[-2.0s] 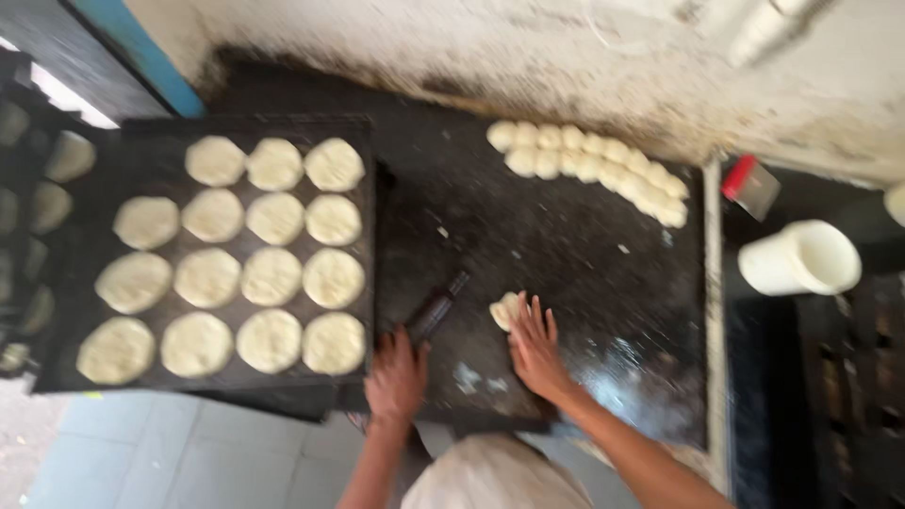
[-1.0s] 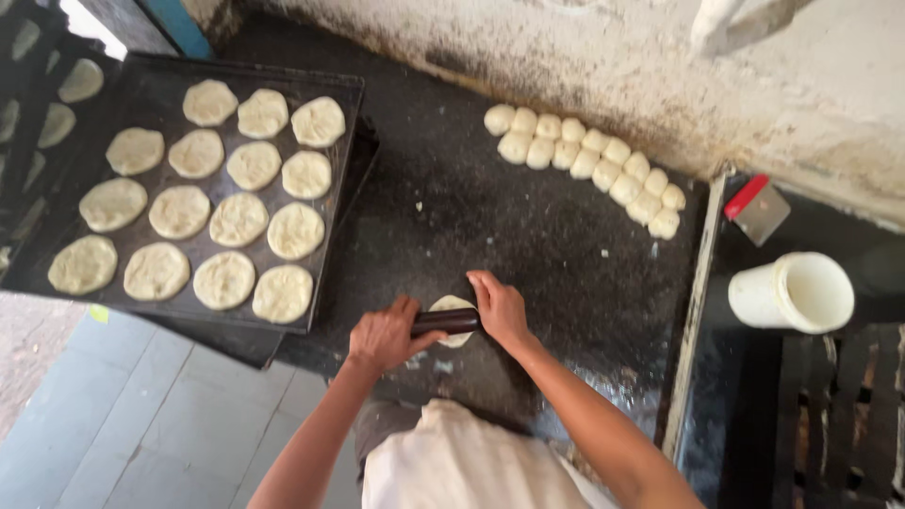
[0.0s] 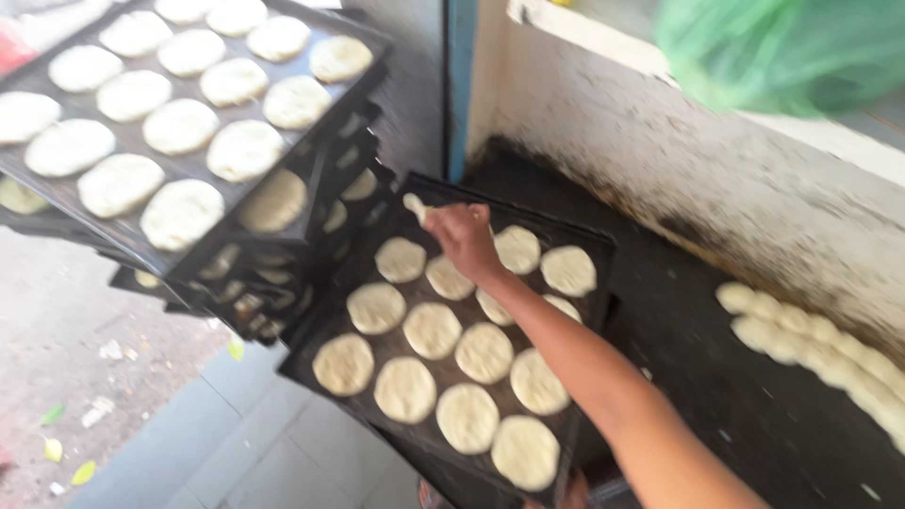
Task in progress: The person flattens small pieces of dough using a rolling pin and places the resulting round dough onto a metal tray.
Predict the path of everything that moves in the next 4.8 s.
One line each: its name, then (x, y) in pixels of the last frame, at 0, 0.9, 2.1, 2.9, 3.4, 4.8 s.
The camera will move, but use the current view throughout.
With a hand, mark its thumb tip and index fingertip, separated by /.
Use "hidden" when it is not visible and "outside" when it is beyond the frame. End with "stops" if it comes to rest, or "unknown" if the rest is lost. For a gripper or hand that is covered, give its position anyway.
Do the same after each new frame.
dark wooden rolling pin: (579, 497) outside hidden outside (626, 503) outside
square metal baking tray: (455, 332) (448, 334) (112, 72) (233, 127) (326, 168) (326, 168)
piece of dough: (417, 209) (429, 246) outside hidden hidden hidden
piece of dough: (735, 297) (735, 297) (735, 297) (735, 297) (729, 318) outside
left hand: (588, 483)/(568, 456) (439, 419)/(394, 428) (89, 127)/(19, 137) outside/(616, 490) outside/(610, 498) outside
right hand: (433, 230)/(432, 230) outside/(617, 506) unknown

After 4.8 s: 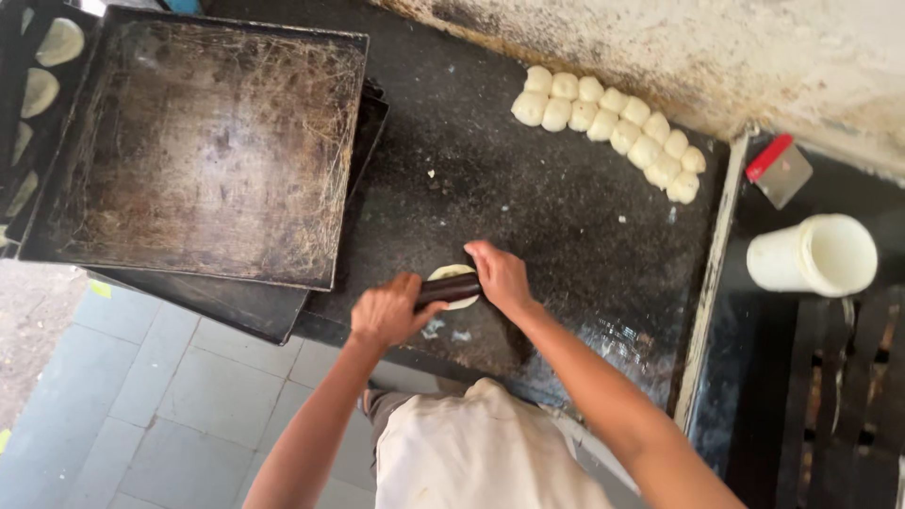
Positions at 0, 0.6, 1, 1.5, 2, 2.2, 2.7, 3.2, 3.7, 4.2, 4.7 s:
dark wooden rolling pin: (447, 288) (367, 274) (382, 297) (389, 295) (394, 282) (396, 283) (413, 280) (464, 284) (397, 264) (415, 257) (412, 271)
piece of dough: (454, 286) (433, 283) (294, 250) (317, 247) stops
piece of dough: (530, 109) (530, 109) (530, 109) (530, 109) (485, 268) (495, 219) (468, 299) (471, 288) (436, 295) (233, 241) (253, 229)
left hand: (444, 300)/(411, 285) (375, 296)/(339, 299) (383, 318)/(356, 303) (381, 312)/(352, 299) (396, 304)/(366, 293) (396, 314)/(366, 297) (409, 297)/(382, 280) (450, 288)/(426, 261) (398, 288)/(373, 270) (400, 293)/(384, 275) (399, 291)/(379, 268)
right hand: (470, 243)/(469, 239) (427, 275)/(433, 264) (308, 256)/(307, 254) (472, 131)/(478, 97) (485, 293)/(486, 256) (492, 239)/(484, 218) (438, 321)/(455, 281) (495, 250)/(492, 237) (415, 269)/(414, 270) (249, 198)/(251, 204) (250, 208)/(245, 198)

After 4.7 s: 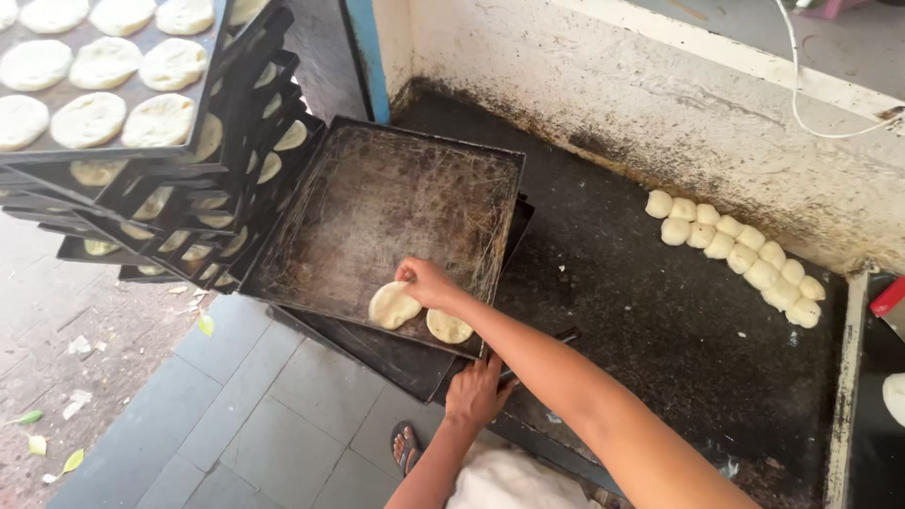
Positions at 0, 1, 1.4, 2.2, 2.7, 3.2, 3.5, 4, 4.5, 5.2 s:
dark wooden rolling pin: (526, 363) (527, 364) (532, 363) (550, 340) (553, 341) (580, 351) (588, 359) (517, 352) (555, 356) (535, 372)
piece of dough: (803, 312) (803, 312) (837, 316) (659, 328) (624, 333) (606, 381) (606, 381) (557, 367) (348, 293) (348, 293)
piece of dough: (659, 204) (659, 204) (659, 204) (659, 204) (659, 204) (659, 204) (659, 204) (659, 204) (659, 204) (659, 248)
left hand: (512, 382)/(493, 356) (520, 383)/(506, 354) (528, 385)/(511, 357) (545, 361)/(521, 341) (542, 369)/(522, 346) (568, 362)/(544, 340) (583, 375)/(557, 337) (520, 374)/(491, 361) (528, 385)/(523, 368) (532, 394)/(506, 372)
right hand: (395, 285)/(392, 276) (691, 409)/(724, 381) (793, 328)/(829, 311) (654, 350)/(651, 332) (632, 344)/(630, 323) (610, 357)/(609, 345) (615, 338)/(613, 331) (537, 354)/(538, 351) (381, 275)/(380, 289) (679, 269)/(679, 244)

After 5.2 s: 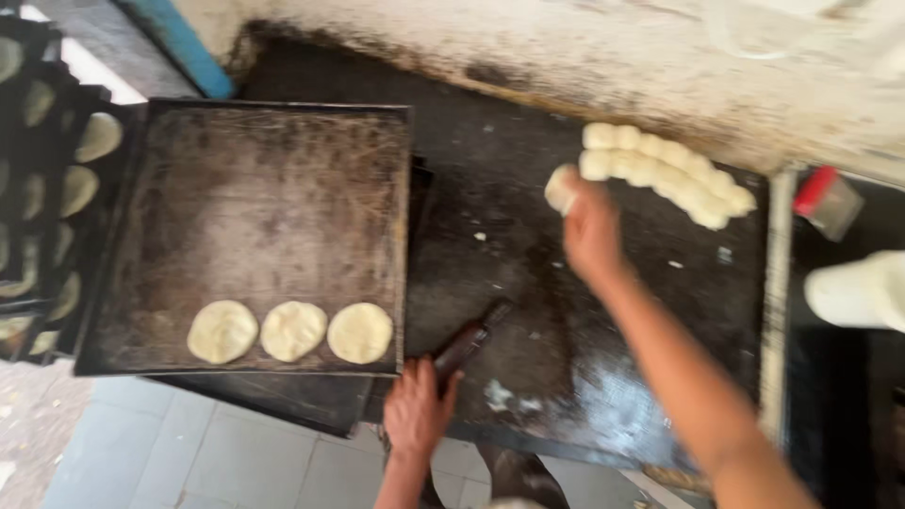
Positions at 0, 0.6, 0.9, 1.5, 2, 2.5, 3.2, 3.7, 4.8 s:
dark wooden rolling pin: (457, 352) (454, 335) (469, 322) (489, 367) (475, 346) (463, 329) (457, 341) (458, 337) (456, 328)
piece of dough: (561, 188) (498, 335) (509, 338) (496, 329) (255, 321) (165, 322) stops
piece of dough: (595, 165) (595, 165) (595, 165) (595, 165) (595, 165) (595, 165) (595, 165) (534, 335) (533, 329)
left hand: (458, 376)/(427, 360) (456, 365)/(425, 355) (479, 349)/(446, 343) (482, 389)/(459, 361) (450, 370)/(425, 349) (444, 374)/(432, 363) (459, 367)/(428, 352) (457, 365)/(428, 349) (470, 356)/(441, 351)
right hand: (580, 212)/(576, 187) (515, 350)/(493, 324) (517, 351)/(518, 329) (529, 315)/(526, 297) (294, 313)/(284, 310) (364, 294)/(351, 290) (572, 340)/(565, 308) (535, 359)/(543, 312) (540, 313)/(551, 298)

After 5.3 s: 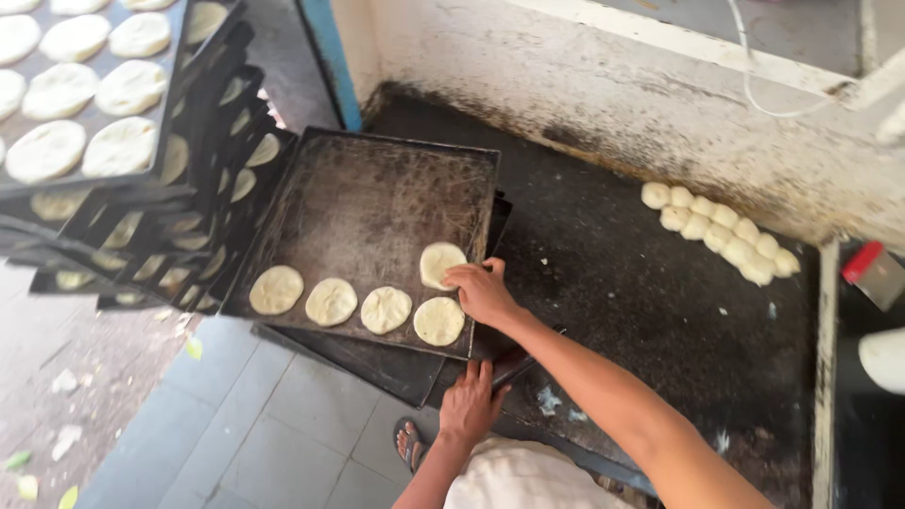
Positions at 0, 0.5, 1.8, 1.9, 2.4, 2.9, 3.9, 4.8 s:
dark wooden rolling pin: (512, 365) (513, 380) (581, 380) (580, 366) (515, 369) (514, 381) hidden (528, 363)
piece of dough: (655, 195) (684, 195) (616, 385) (616, 385) (582, 393) (401, 265) stops
piece of dough: (674, 218) (674, 218) (674, 218) (674, 218) (674, 218) (674, 218) (623, 336) (606, 366)
left hand: (509, 392)/(487, 367) (508, 398)/(488, 370) (574, 390)/(546, 362) (577, 382)/(544, 358) (511, 387)/(483, 375) (512, 392)/(491, 364) unknown
right hand: (466, 280)/(454, 273) (637, 205)/(646, 184) (615, 345)/(609, 331) (607, 327)/(603, 319) (560, 372)/(563, 367) (419, 258)/(404, 251) (627, 361)/(638, 332) (585, 408)/(608, 354)

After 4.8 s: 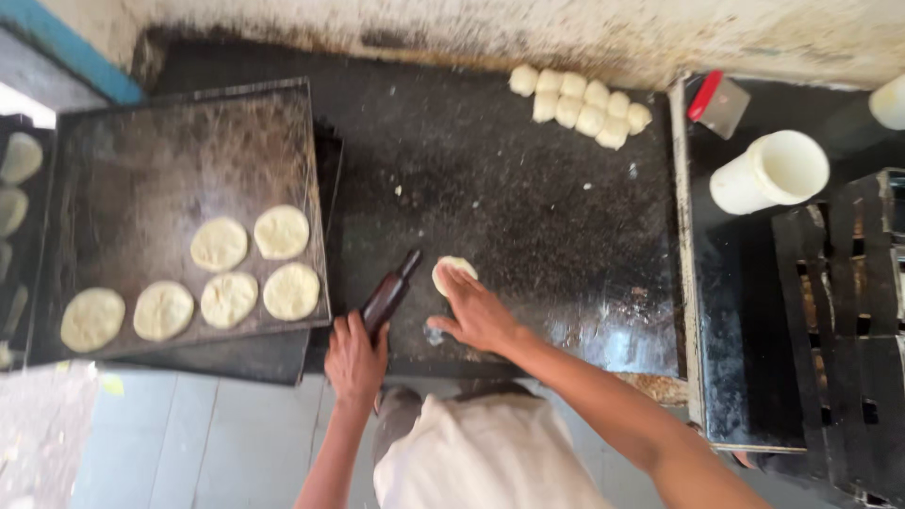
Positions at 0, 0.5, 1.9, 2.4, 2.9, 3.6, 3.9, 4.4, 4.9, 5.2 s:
dark wooden rolling pin: (383, 300) (442, 289) (382, 308) (381, 310) (382, 288) (396, 285) (443, 299) (377, 311) (397, 328) hidden
piece of dough: (454, 276) (135, 263) stops
piece of dough: (523, 81) (523, 81) (523, 81) (466, 266) (466, 271) (465, 279) (453, 297) (446, 295) (60, 262) (27, 271)
left hand: (388, 326)/(357, 314) (436, 302)/(406, 282) (379, 336)/(351, 314) (385, 322)/(352, 310) (383, 314)/(352, 304) (402, 303)/(373, 296) (438, 303)/(409, 285) (393, 331)/(363, 321) (403, 330)/(382, 324) (408, 326)/(396, 313)
right hand: (436, 323)/(442, 267) (462, 244)/(457, 236) (432, 114)/(436, 98) (489, 251)/(482, 220) (475, 288)/(460, 260) (433, 321)/(439, 271) (466, 246)/(462, 236) (458, 274)/(462, 255) (116, 259)/(119, 261) (129, 170)/(147, 199)

